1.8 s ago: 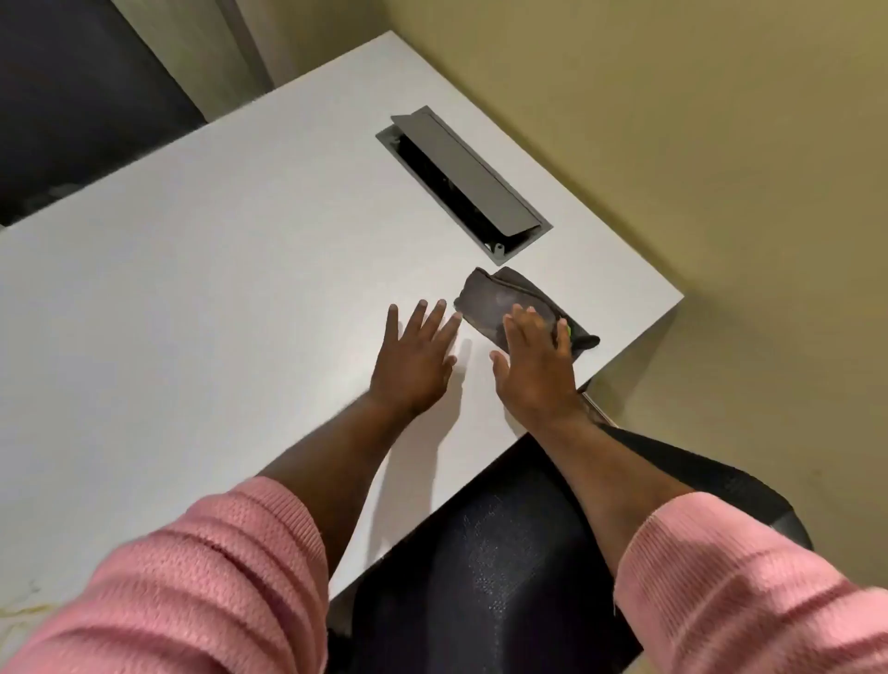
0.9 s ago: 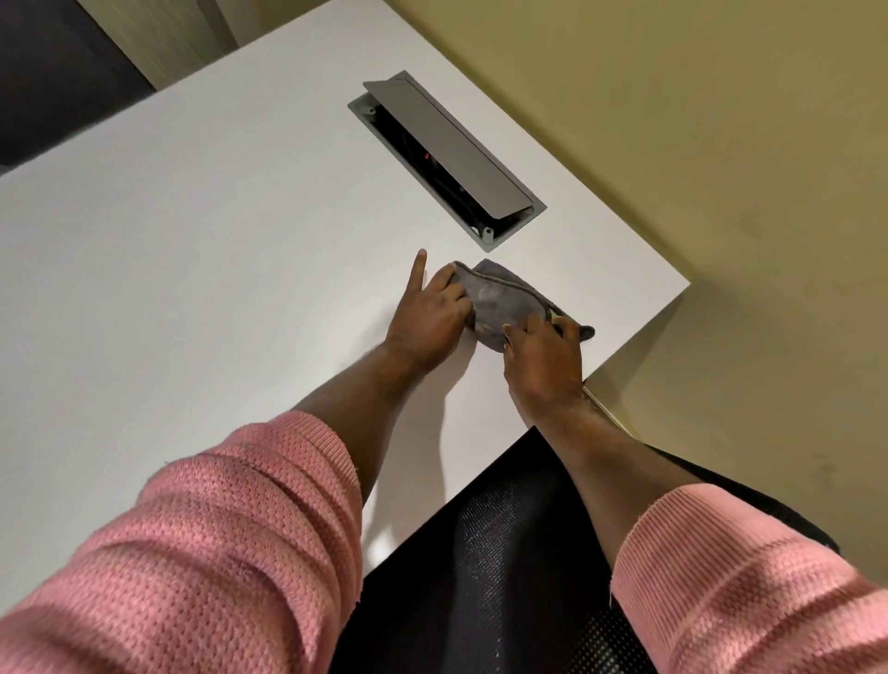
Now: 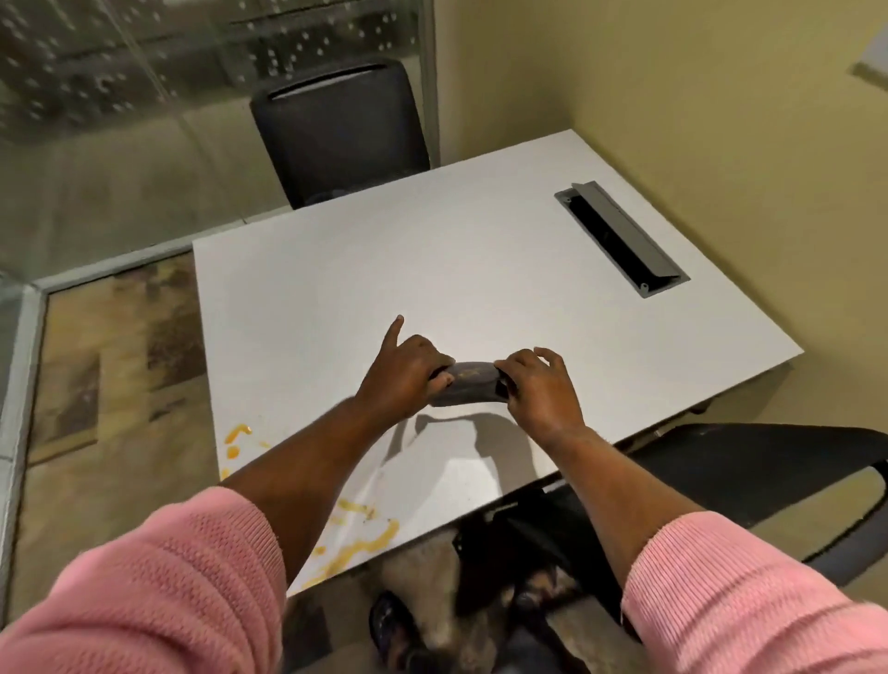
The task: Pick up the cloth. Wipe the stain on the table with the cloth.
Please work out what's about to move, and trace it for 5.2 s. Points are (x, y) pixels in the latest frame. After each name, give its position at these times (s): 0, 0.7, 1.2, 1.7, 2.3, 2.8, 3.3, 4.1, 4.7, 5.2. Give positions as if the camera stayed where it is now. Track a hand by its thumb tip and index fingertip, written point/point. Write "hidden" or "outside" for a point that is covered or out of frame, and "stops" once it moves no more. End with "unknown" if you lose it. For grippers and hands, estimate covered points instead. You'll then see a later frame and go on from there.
dark gray and green cloth: (472, 382) (325, 561) (341, 528) (353, 510) (365, 512) (358, 456) (380, 488) (374, 444) (411, 472) (459, 504)
left hand: (445, 374)/(446, 371) (308, 542)/(313, 536) (321, 521)/(318, 495) (382, 505)/(352, 472) (390, 508)/(366, 474) (372, 436)/(345, 420) (403, 471)/(381, 441) (404, 432)/(373, 409) (438, 468)/(413, 433) (493, 514)/(488, 471)
right hand: (521, 391)/(501, 372) (376, 527)/(359, 511) (379, 484)/(368, 471) (427, 444)/(417, 419) (431, 444)/(420, 417) (437, 433)/(423, 408) (445, 431)/(426, 405) (453, 428)/(437, 400) (456, 428)/(438, 399) (461, 418)/(441, 400)

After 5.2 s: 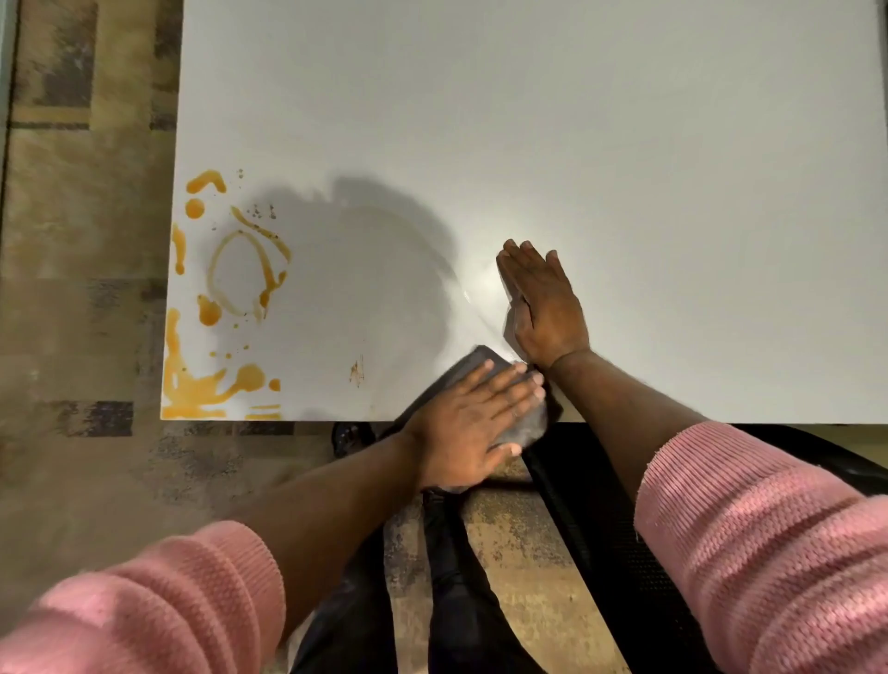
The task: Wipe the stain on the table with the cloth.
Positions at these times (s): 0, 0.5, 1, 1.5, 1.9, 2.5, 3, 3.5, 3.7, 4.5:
dark gray and green cloth: (475, 411) (354, 394) (361, 387) (269, 365) (292, 390) (289, 384) (286, 293) (281, 239) (307, 251) (216, 230)
left hand: (512, 439)/(531, 384) (371, 382)/(361, 329) (404, 363)/(370, 310) (291, 328)/(249, 293) (327, 360)/(268, 323) (327, 355)/(276, 319) (321, 260)/(274, 223) (321, 215)/(282, 168) (342, 236)/(326, 182) (240, 187)/(186, 158)
right hand: (528, 301)/(509, 260) (518, 302)/(505, 260) (481, 302)/(490, 255) (380, 310)/(385, 260) stops

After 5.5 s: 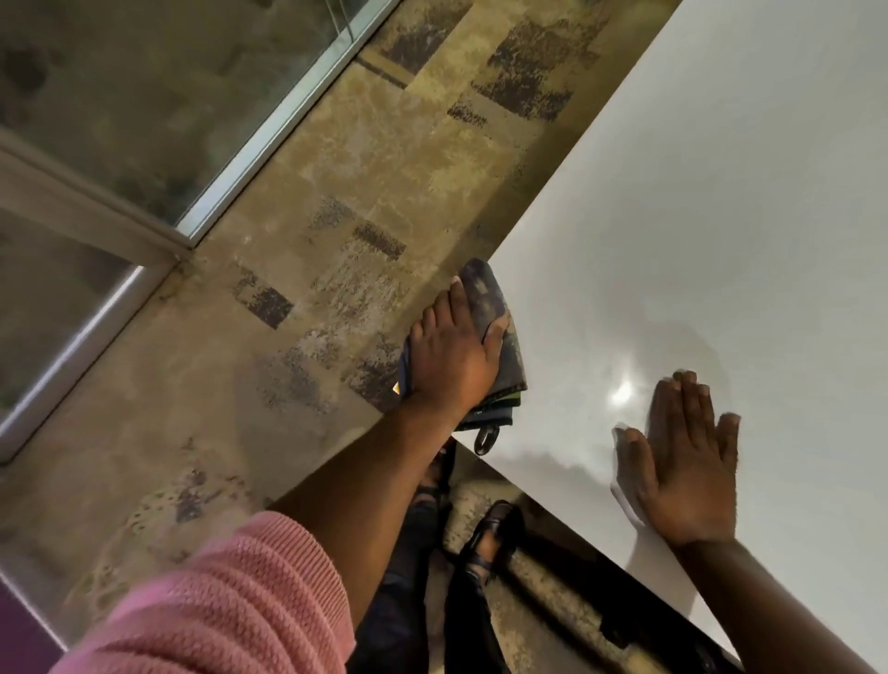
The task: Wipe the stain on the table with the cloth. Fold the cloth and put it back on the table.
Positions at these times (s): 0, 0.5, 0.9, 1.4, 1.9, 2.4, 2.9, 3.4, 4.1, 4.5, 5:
dark gray and green cloth: (465, 347) (498, 297) (469, 332) (431, 392) (464, 424) (508, 462) (535, 488) (448, 363) (552, 221) (571, 284) (535, 394)
left hand: (497, 319)/(450, 286) (524, 269)/(479, 243) (491, 299)/(452, 287) (438, 347)/(418, 344) (458, 406)/(398, 407) (495, 441)/(439, 439) (527, 466)/(462, 461) (472, 331)/(428, 301) (597, 200)/(583, 152) (622, 280)/(628, 233) (553, 408)/(586, 360)
right hand: (631, 430)/(665, 380) (560, 387)/(586, 338) (554, 387)/(586, 339) (552, 389)/(586, 338) (556, 388)/(587, 337) (564, 387)/(587, 336) (569, 385)/(586, 336) (562, 393)/(582, 341) (567, 388)/(581, 344) (582, 389)/(577, 362) (596, 370)/(621, 341)

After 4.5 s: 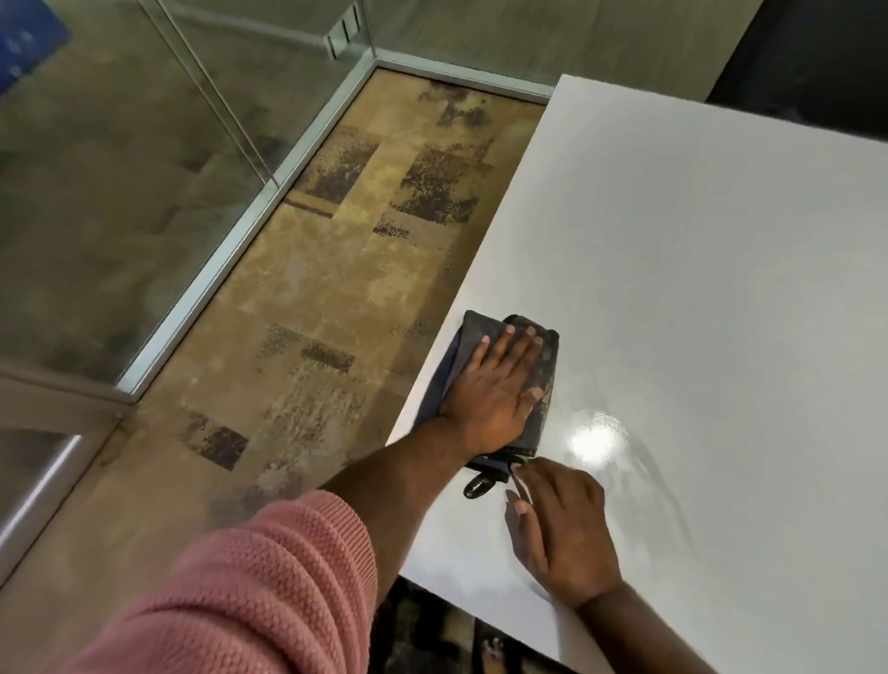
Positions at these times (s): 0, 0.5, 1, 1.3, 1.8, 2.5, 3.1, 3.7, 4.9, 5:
dark gray and green cloth: (491, 393) (478, 515) (485, 531) (619, 491) (589, 601) (598, 604) (589, 644) (579, 650) outside outside
left hand: (532, 383)/(530, 338) (497, 528)/(518, 469) (496, 478)/(511, 439) (589, 478)/(597, 455) outside/(541, 635) outside/(657, 571) (580, 633)/(610, 567) (540, 575)/(532, 554) outside unknown
right hand: (523, 498)/(513, 469) (529, 478)/(546, 441) (543, 511)/(544, 457) (686, 548)/(672, 478) outside/(590, 664) outside/(723, 636) (665, 665)/(668, 596) (664, 620)/(649, 590) outside outside

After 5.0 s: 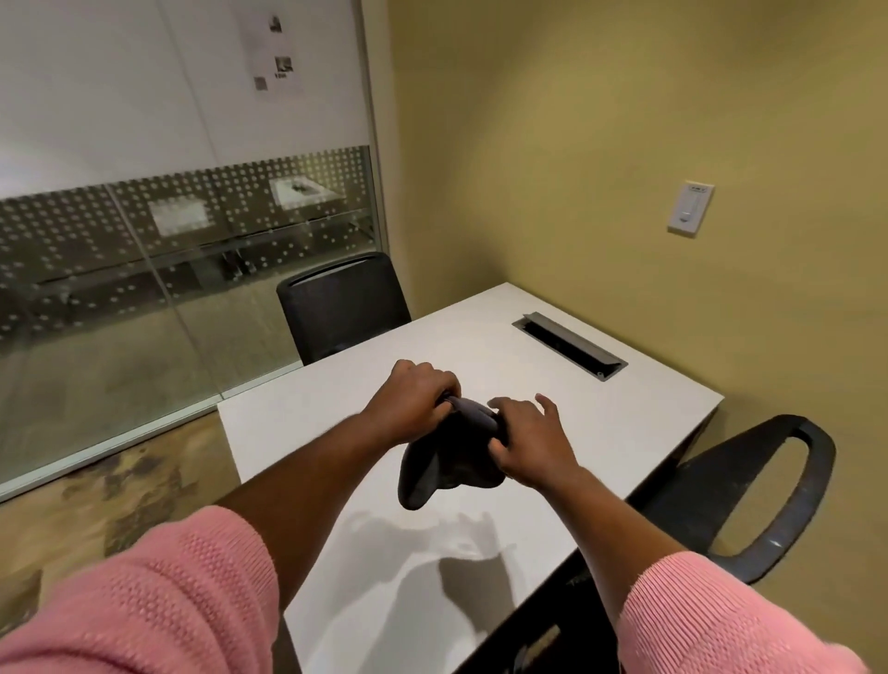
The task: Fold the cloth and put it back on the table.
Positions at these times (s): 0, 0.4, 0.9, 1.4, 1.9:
dark gray and green cloth: (451, 450) (511, 413) (602, 387) (647, 381) (651, 381)
left hand: (453, 396)/(456, 396) (494, 367)/(500, 356) (578, 352)/(581, 353) (625, 353)/(628, 358) (629, 356)/(634, 359)
right hand: (498, 442)/(491, 411) (566, 400)/(556, 391) (646, 376)/(638, 364) (683, 380)/(676, 372) (688, 384)/(681, 381)

